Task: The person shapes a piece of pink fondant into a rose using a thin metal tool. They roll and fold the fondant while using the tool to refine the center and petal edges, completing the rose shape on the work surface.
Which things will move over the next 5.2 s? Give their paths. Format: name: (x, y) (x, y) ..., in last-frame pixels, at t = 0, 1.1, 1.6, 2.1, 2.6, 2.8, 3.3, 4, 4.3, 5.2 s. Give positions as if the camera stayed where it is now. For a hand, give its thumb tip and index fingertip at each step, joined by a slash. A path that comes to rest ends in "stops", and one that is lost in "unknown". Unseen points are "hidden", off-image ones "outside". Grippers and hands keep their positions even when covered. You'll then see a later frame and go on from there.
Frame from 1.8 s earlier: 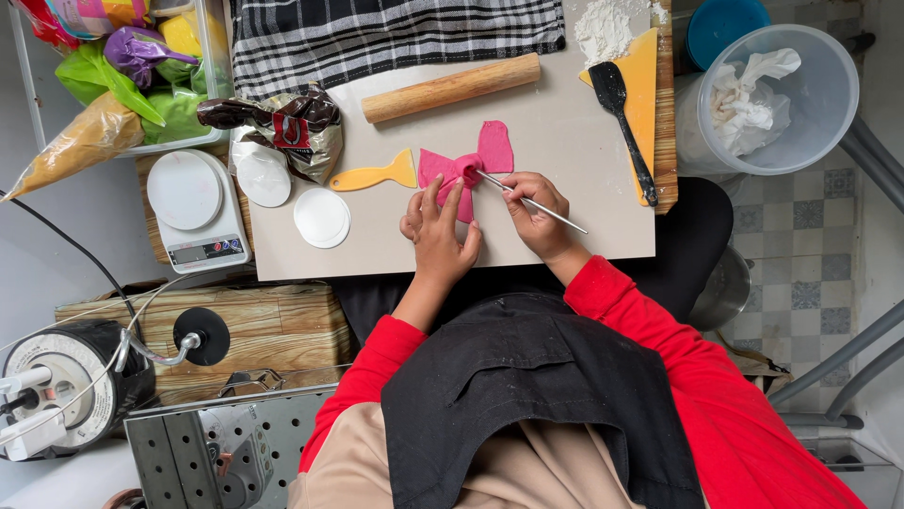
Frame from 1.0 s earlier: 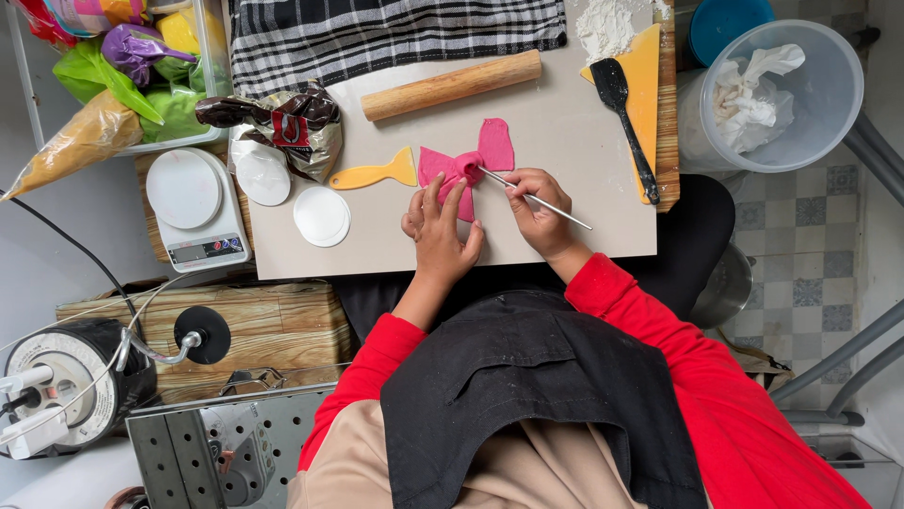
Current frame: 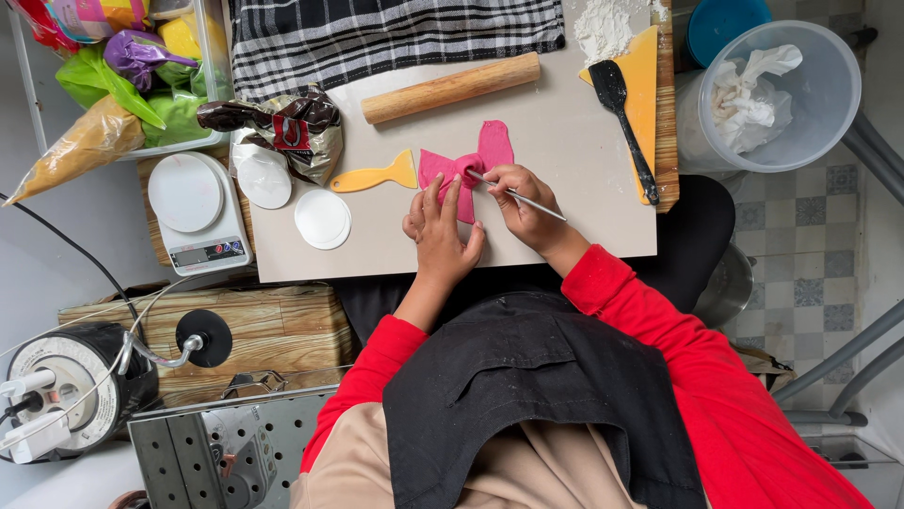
thin metal modelling tool: (517, 195) (514, 188) (530, 194) (528, 190) (531, 185) (526, 186) (523, 184) (523, 180) (519, 178) (528, 180)
right hand: (489, 186)/(497, 191) (487, 179)/(493, 185) (504, 186)/(514, 191) (501, 180)/(509, 187) (505, 173)/(514, 182) (500, 173)/(507, 182) (498, 171)/(505, 180) (499, 168)/(501, 178) (496, 167)/(498, 176) (504, 169)/(510, 178)

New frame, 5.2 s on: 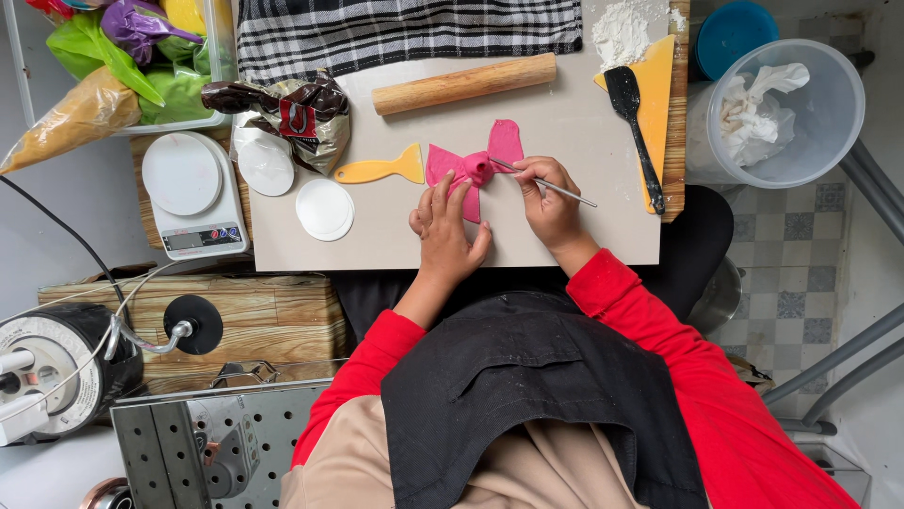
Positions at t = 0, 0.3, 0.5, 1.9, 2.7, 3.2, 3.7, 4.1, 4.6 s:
thin metal modelling tool: (542, 182) (541, 181) (542, 183) (534, 168) (532, 170) (537, 174) (582, 161) (600, 128) (560, 131)
left hand: (484, 226)/(471, 183) (484, 225)/(467, 184) (484, 225)/(465, 184) (480, 224)/(456, 181) (480, 225)/(456, 182) (480, 225)/(456, 182) (478, 225)/(449, 183) (398, 180)/(351, 158) (398, 175)/(361, 151)
right hand: (518, 170)/(524, 180) (517, 170)/(522, 179) (517, 171)/(522, 180) (512, 158)/(513, 168) (506, 163)/(510, 168) (513, 164)/(517, 170) (568, 159)/(570, 154) (585, 159)/(569, 152) (558, 158)/(558, 127)

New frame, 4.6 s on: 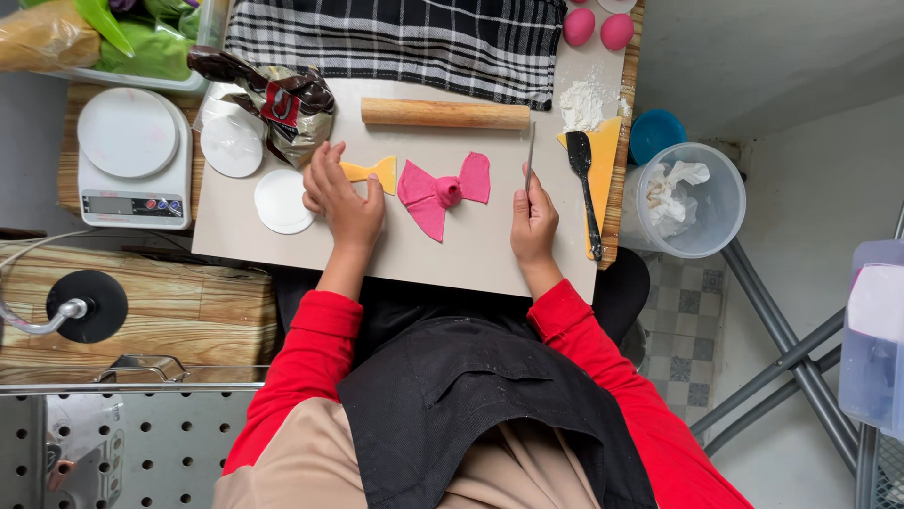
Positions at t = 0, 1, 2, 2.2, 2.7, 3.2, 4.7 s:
thin metal modelling tool: (530, 170) (516, 188) (522, 176) (552, 189) (506, 170) (504, 161) (462, 221)
right hand: (525, 192)/(528, 166) (498, 181)/(501, 183) (520, 187)/(527, 180) (535, 182)/(546, 183) (486, 169)/(495, 169) (484, 159)/(493, 160) (464, 227)/(457, 211)

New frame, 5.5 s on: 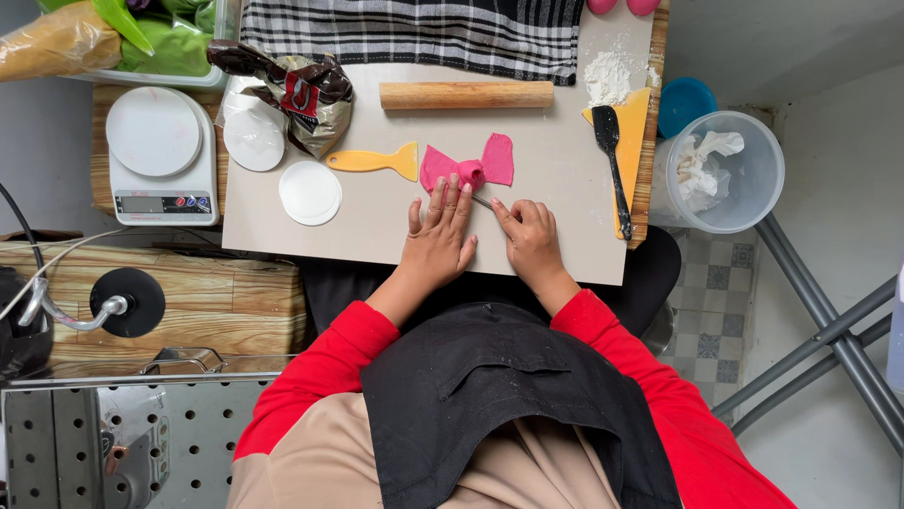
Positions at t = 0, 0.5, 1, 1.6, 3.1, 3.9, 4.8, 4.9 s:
left hand: (473, 239)/(468, 188) (478, 243)/(463, 193) (476, 246)/(462, 197) (466, 237)/(448, 194) (502, 264)/(488, 206) (495, 260)/(481, 206) (476, 262)/(467, 219) (480, 258)/(467, 212)
right hand: (510, 221)/(492, 203) (505, 223)/(487, 207) (506, 223)/(496, 206) (510, 235)/(521, 234) (517, 230)/(502, 214) (516, 226)/(506, 214) (513, 214)/(515, 208) (513, 210)/(515, 207)

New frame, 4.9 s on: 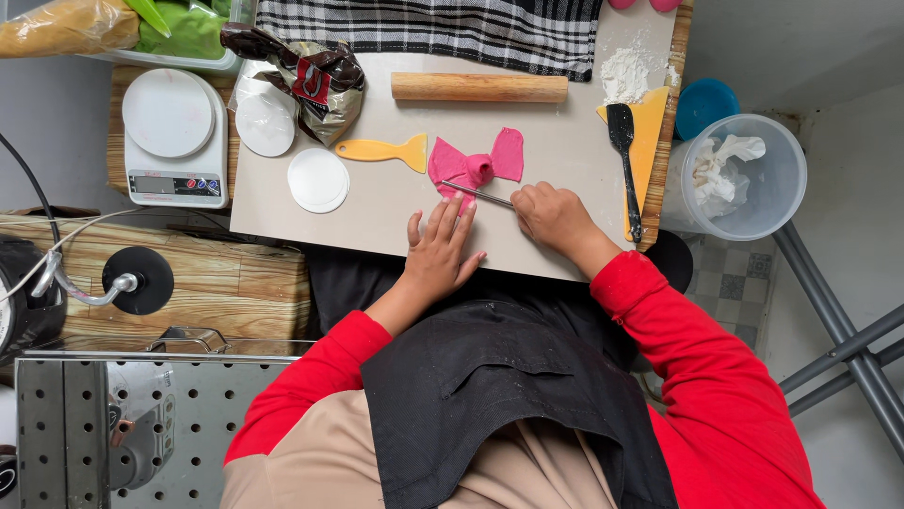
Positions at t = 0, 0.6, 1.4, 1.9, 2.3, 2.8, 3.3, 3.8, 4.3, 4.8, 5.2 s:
left hand: (484, 253)/(473, 206) (494, 250)/(470, 193) (478, 243)/(453, 190) (467, 243)/(447, 197) (465, 247)/(447, 208) (460, 252)/(450, 217) (459, 254)/(455, 223) (460, 253)/(459, 224) (463, 260)/(467, 232) (441, 214)/(429, 178) (458, 231)/(450, 182)
right hand: (521, 206)/(522, 203) (509, 202)/(502, 197) (510, 198)/(502, 198) (510, 198)/(497, 199) (509, 199)/(497, 202) (503, 202)/(500, 204) (503, 202)/(497, 202) (503, 202)/(496, 202) (505, 207)/(502, 210) (512, 199)/(497, 196) (495, 200)/(479, 194)

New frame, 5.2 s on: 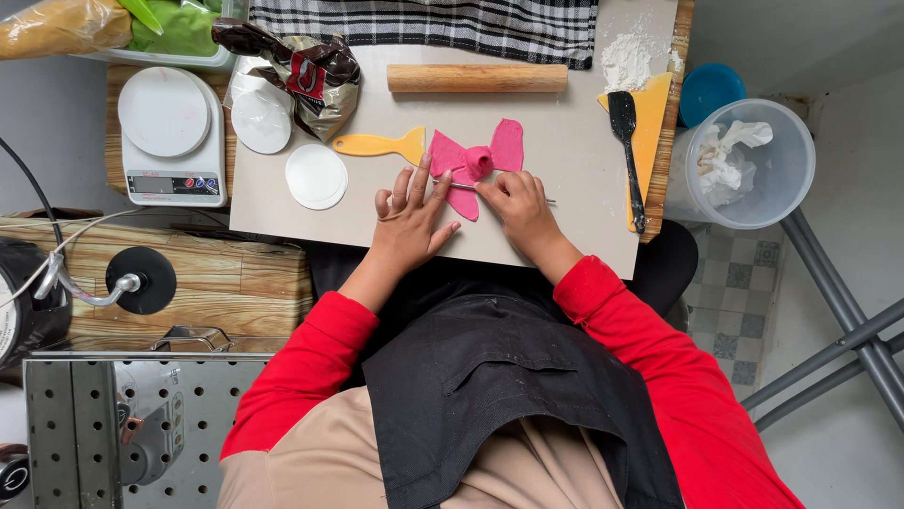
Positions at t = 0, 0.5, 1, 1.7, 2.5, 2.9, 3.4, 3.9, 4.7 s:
thin metal modelling tool: (500, 194) (492, 194) (493, 197) (495, 198) (503, 205) (516, 219) (568, 165) stops
left hand: (458, 225)/(448, 176) (455, 239)/(446, 196) (456, 246)/(446, 205) (459, 259)/(451, 223) (461, 259)/(465, 233) (461, 257)/(469, 237) (428, 205)/(425, 184) (429, 210)/(412, 169) (443, 201)/(445, 186)
right hand: (495, 192)/(479, 187) (486, 199)/(475, 197) (486, 203)/(478, 201) (485, 210)/(483, 209) (491, 217)/(490, 216) (492, 220)/(494, 216) (575, 166)/(567, 153) (477, 187)/(480, 174) (446, 191)/(457, 190)

